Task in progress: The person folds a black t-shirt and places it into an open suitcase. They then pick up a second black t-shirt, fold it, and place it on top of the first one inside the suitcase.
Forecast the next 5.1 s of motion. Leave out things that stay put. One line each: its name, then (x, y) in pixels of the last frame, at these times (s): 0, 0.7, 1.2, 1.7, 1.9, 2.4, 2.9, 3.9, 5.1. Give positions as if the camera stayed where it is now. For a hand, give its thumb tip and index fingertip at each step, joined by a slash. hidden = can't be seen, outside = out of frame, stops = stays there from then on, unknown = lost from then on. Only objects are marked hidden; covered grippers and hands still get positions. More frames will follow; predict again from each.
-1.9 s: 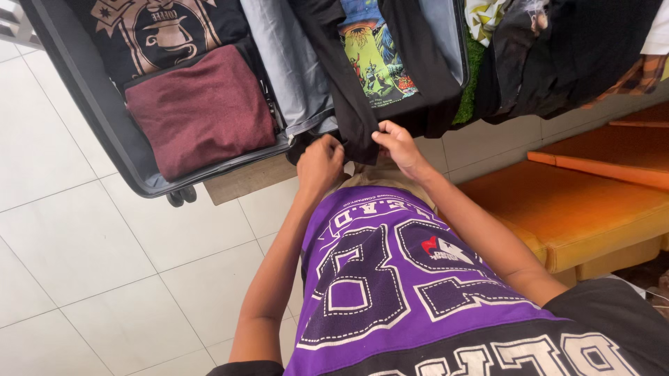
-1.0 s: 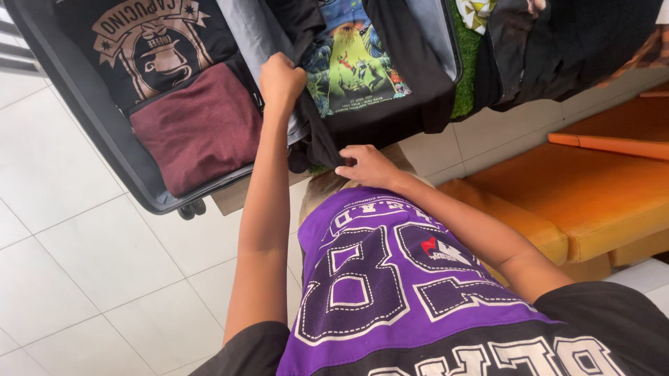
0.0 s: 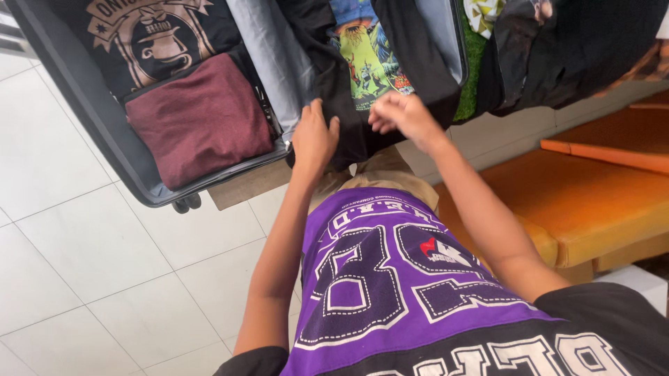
black t-shirt with green and blue graphic: (364, 44) (349, 7) (338, 17) (344, 13) (347, 23) (357, 61) (360, 72) (363, 66) (353, 70)
left hand: (335, 119)/(317, 101) (345, 117)/(338, 114) (301, 74)/(288, 76) (313, 99)/(309, 103) (321, 135)/(318, 138) (331, 171)/(318, 163) (339, 162)/(328, 165) (363, 171)/(356, 164) (365, 187)/(349, 144)
right hand: (380, 106)/(376, 113) outside outside outside (352, 61)/(357, 69) (352, 149)/(357, 155) (362, 152)/(366, 156) (415, 134)/(422, 143) (453, 145)/(444, 134)

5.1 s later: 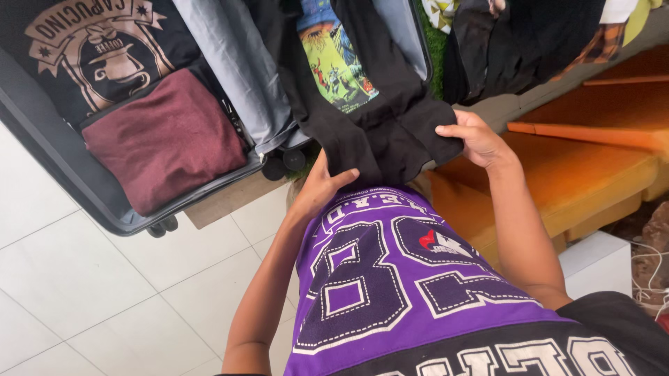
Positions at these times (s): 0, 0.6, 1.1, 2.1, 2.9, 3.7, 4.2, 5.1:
black t-shirt with green and blue graphic: (337, 57) (321, 57) (313, 40) (311, 24) (318, 14) (324, 15) (318, 21) (320, 43)
left hand: (357, 175)/(337, 134) (317, 137)/(309, 116) (273, 69)/(281, 73) (256, 24)/(246, 17) outside (309, 3)/outside (292, 82)/(258, 74) (285, 111)/(262, 107)
right hand: (440, 129)/(430, 119) (403, 79)/(398, 75) (367, 10)/(356, 21) outside outside outside (390, 64)/(403, 26) (399, 81)/(404, 61)

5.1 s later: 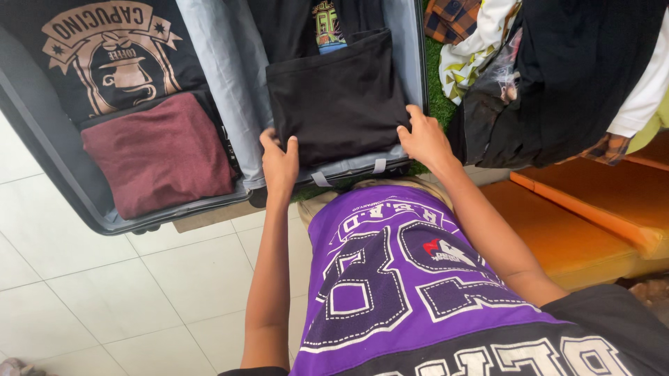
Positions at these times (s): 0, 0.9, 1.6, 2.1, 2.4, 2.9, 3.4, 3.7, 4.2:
black t-shirt with green and blue graphic: (334, 84) (341, 70) (344, 74) (341, 72) (334, 69) (330, 68) (330, 68) (330, 68) (310, 81)
left hand: (291, 137)/(269, 129) (392, 37)/(385, 29) (385, 38)/(376, 17) (283, 70)/(262, 47) (276, 59)/(269, 53) (316, 92)/(292, 61) (324, 115)/(303, 84) (289, 136)/(258, 119) (295, 152)/(287, 149)
right hand: (402, 127)/(409, 110) (423, 65)/(416, 59) (423, 65)/(416, 60) (391, 41)/(383, 16) (381, 22)/(379, 20) (347, 90)/(350, 50) (351, 97)/(366, 57) (355, 97)/(367, 61) (349, 97)/(359, 66)

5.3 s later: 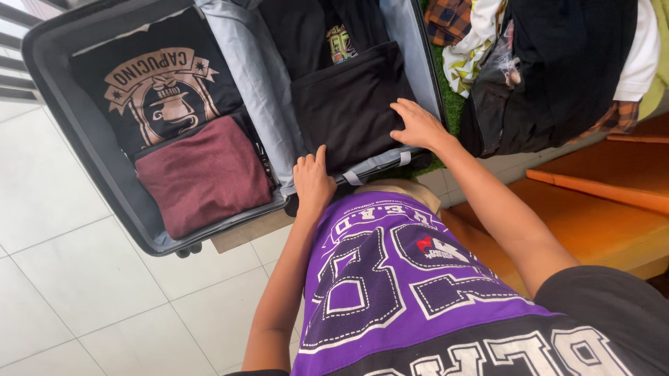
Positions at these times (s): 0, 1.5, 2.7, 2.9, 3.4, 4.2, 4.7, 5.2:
black t-shirt with green and blue graphic: (345, 84) (367, 74) (348, 36) (343, 45) (340, 51) (361, 78) (368, 88) (365, 92)
left hand: (323, 177)/(322, 144) (326, 123)/(323, 119) (308, 72)/(298, 74) (297, 75)/(296, 82) (300, 95)/(296, 102) (345, 103)/(320, 73) (338, 105)/(315, 86) (336, 100)/(307, 95)
right hand: (394, 134)/(394, 103) (438, 98)/(431, 88) (406, 68)/(416, 46) (403, 78)/(414, 65) (408, 73)/(408, 74) (381, 97)/(394, 63) (393, 84)/(409, 53) (407, 88)/(419, 85)

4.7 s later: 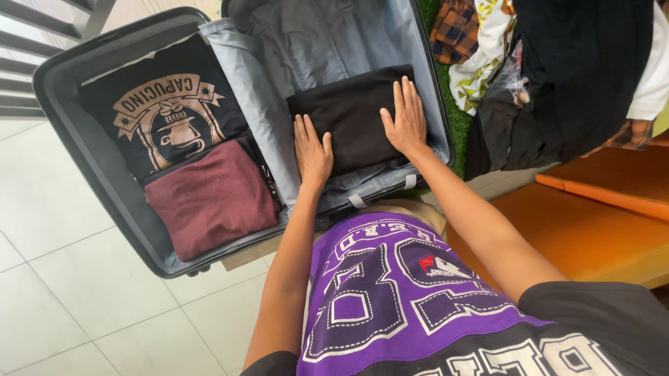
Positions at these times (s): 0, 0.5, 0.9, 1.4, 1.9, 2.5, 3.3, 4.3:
black t-shirt with green and blue graphic: (355, 118) (354, 121) (359, 118) (360, 107) (342, 99) (233, 144) (207, 70) (192, 64)
left hand: (327, 134)/(304, 116) (326, 128)/(297, 123) (323, 120)/(306, 113) (310, 113)/(305, 107) (292, 113)/(285, 106) (191, 159)/(190, 148) (167, 86)/(162, 80) (176, 64)/(139, 42)
right hand: (381, 111)/(397, 81) (396, 114)/(410, 109) (396, 109)/(393, 107) (405, 97)/(400, 95) (393, 79)/(387, 78) (289, 119)/(286, 114) (268, 55)/(271, 46) (217, 59)/(210, 23)

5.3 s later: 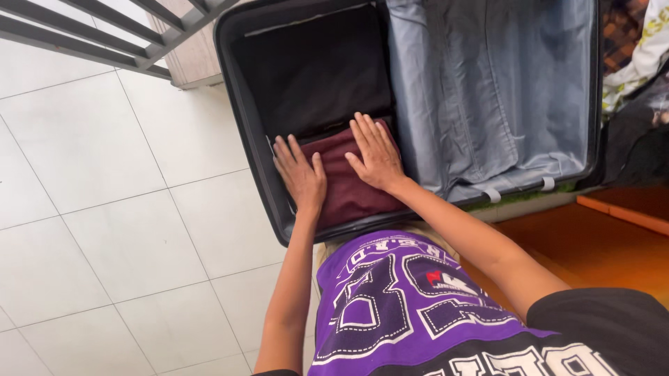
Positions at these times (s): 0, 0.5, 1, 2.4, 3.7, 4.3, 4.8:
black t-shirt with red and white logo: outside outside outside outside outside outside (560, 158)
left hand: (317, 153)/(288, 133) (319, 160)/(289, 145) (399, 191)/(389, 165) (553, 166)/(554, 153) (540, 169)/(541, 158) (531, 138)/(526, 134) (518, 152)/(535, 139)
right hand: (347, 155)/(354, 120) (379, 154)/(397, 127) (435, 191)/(434, 178) (653, 108)/(660, 111) outside (657, 91)/(655, 95) (562, 161)/(545, 165)

